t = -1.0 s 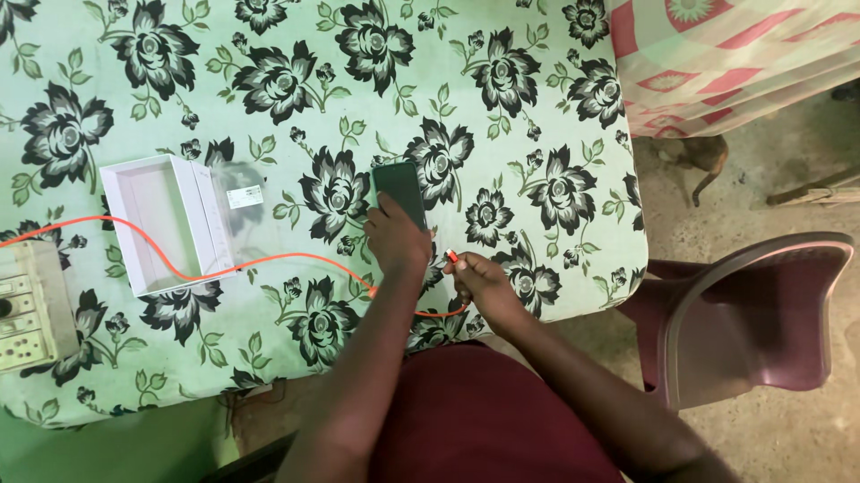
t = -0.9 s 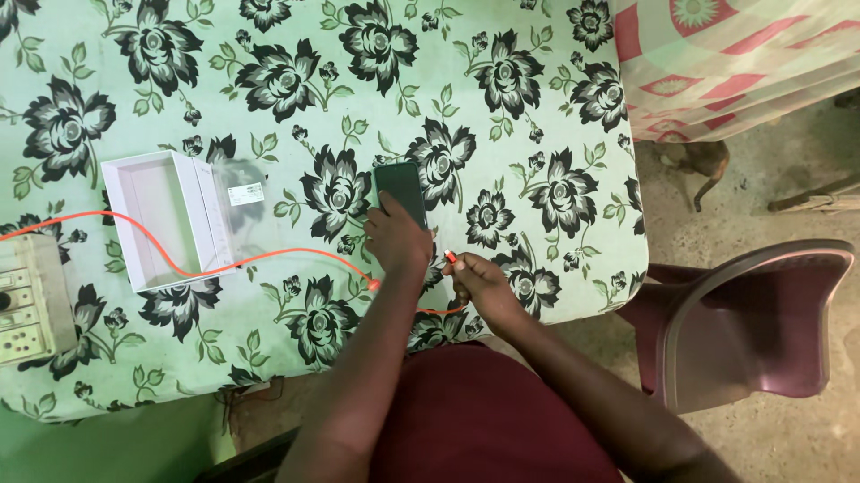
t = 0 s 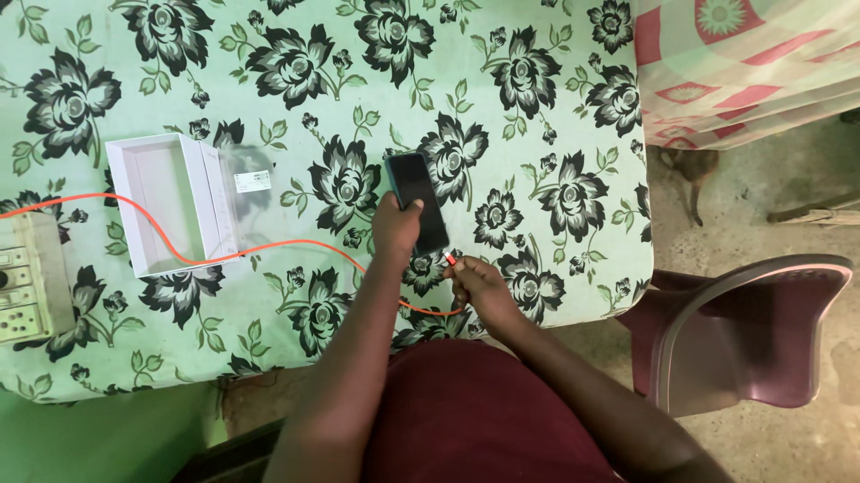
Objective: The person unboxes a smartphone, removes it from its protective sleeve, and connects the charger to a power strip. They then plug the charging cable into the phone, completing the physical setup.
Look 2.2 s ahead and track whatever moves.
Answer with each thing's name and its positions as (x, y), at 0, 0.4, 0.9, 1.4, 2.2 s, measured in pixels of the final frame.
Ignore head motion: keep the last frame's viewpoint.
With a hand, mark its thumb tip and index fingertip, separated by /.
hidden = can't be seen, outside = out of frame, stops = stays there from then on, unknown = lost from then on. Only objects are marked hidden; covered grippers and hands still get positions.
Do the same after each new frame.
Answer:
dark green smartphone: (417, 203) (394, 187) (379, 185) (360, 187) (341, 180)
orange charging cable: (308, 241) (302, 228) (273, 230) (263, 229) (257, 229)
left hand: (420, 202)/(409, 205) (385, 179)/(388, 177) (365, 179)/(370, 178) (348, 180)/(350, 176) (337, 184)/(331, 174)
right hand: (458, 266)/(447, 279) (458, 254)/(448, 271) (429, 251)/(426, 280) (422, 253)/(413, 279) (416, 253)/(406, 279)

